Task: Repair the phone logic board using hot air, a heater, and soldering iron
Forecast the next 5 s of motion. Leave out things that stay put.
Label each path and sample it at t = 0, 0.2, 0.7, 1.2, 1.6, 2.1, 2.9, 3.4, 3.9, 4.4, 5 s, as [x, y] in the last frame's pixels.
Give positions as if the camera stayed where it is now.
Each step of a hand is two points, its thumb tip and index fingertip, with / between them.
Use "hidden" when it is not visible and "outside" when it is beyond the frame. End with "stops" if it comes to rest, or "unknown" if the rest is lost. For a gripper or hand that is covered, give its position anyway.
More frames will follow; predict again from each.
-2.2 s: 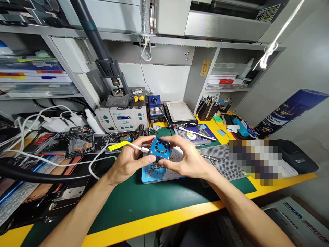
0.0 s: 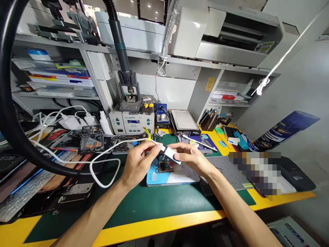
white USB cable with yellow tag: [144, 139] [144, 139] [145, 145] [147, 149] [145, 148] [146, 151] [148, 148] stops
left hand: [161, 147]/[162, 150] [161, 146]/[162, 151] [160, 156]/[164, 153] [160, 158]/[164, 153] [159, 160]/[164, 151] [162, 163]/[163, 145] [161, 165]/[163, 145] stops
right hand: [174, 157]/[168, 149] [174, 156]/[166, 154] [173, 164]/[167, 142] [175, 164]/[166, 149] [173, 163]/[165, 151] [173, 165]/[165, 153] [174, 165]/[166, 151] [173, 166]/[166, 152] [172, 165]/[166, 150] stops

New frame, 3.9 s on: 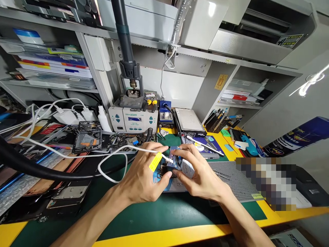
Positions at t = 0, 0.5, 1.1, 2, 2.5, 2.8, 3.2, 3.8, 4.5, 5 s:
left hand: [166, 172]/[169, 149] [167, 172]/[170, 150] [166, 173]/[169, 153] [166, 173]/[169, 154] [167, 174]/[170, 154] [167, 173]/[170, 153] [167, 173]/[170, 153] [167, 174]/[170, 154] [167, 173]/[169, 155] [165, 160]/[167, 159]

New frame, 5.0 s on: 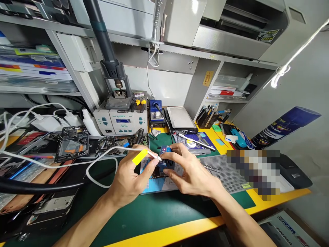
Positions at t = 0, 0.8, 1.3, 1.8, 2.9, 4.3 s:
white USB cable with yellow tag: [139, 150] [137, 159] [137, 164] [136, 166] [137, 135] [132, 149]
left hand: [153, 161]/[156, 160] [154, 166]/[158, 159] [154, 167]/[158, 161] [150, 171]/[159, 164] [153, 168]/[162, 151] [149, 158]/[153, 151]
right hand: [168, 172]/[160, 158] [172, 166]/[168, 143] [171, 166]/[168, 145] [171, 167]/[167, 146] [172, 153]/[164, 158] [162, 161]/[159, 148]

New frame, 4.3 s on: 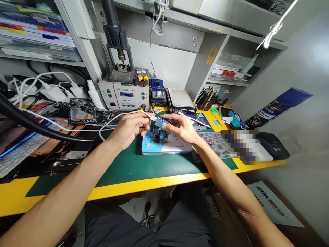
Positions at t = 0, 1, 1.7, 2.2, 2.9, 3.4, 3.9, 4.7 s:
white USB cable with yellow tag: [136, 112] [132, 113] [131, 116] [132, 116] stops
left hand: [151, 120]/[155, 117] [147, 119]/[148, 115] [144, 120]/[147, 118] [143, 119]/[147, 118] [143, 120]/[149, 119] [148, 118]/[149, 118] [147, 118]/[149, 118] [145, 118]/[148, 117]
right hand: [162, 125]/[159, 117] [159, 119]/[153, 117] [158, 120]/[152, 118] [158, 120]/[152, 117] [161, 120]/[154, 117] [160, 119]/[156, 115] [161, 119]/[159, 118] [165, 121]/[162, 118]

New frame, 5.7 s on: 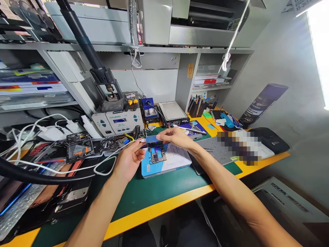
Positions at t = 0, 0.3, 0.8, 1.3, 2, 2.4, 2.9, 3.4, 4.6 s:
blue UV curing lamp with fan: [154, 140] [154, 140] [155, 139] [157, 140] [158, 140] [158, 140] [159, 139] [156, 140] [148, 144]
right hand: [156, 137]/[156, 139] [157, 136]/[157, 139] [158, 137]/[158, 139] [162, 137]/[159, 138] [164, 138]/[161, 138] [164, 137]/[161, 137] [165, 137]/[162, 138] [162, 138]/[159, 138] [152, 143]/[152, 140]

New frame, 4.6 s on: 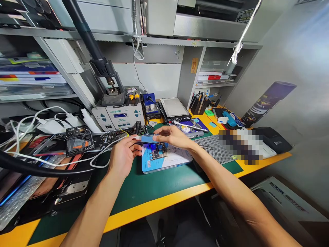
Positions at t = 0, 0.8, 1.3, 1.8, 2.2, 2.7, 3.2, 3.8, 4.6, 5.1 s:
blue UV curing lamp with fan: [149, 139] [149, 141] [157, 139] [162, 138] [164, 140] [164, 142] [157, 144] [158, 137] [161, 138] [158, 136]
white USB cable with yellow tag: [124, 137] [125, 139] [131, 138] [137, 136] [138, 138] [135, 140] [130, 139] [131, 134] [132, 136] [130, 133]
left hand: [135, 138]/[137, 136] [135, 139]/[137, 139] [139, 139]/[144, 138] [144, 139]/[150, 137] [144, 139]/[151, 139] [144, 146]/[147, 147] [141, 147]/[145, 140] [141, 145]/[146, 141] [136, 143]/[143, 142] [137, 144]/[143, 140]
right hand: [153, 138]/[153, 135] [154, 142]/[153, 135] [162, 141]/[159, 132] [167, 139]/[163, 132] [171, 147]/[164, 135] [171, 147]/[165, 141] [163, 151]/[159, 141] [162, 142]/[160, 132] [164, 142]/[161, 134] [160, 138]/[159, 132]

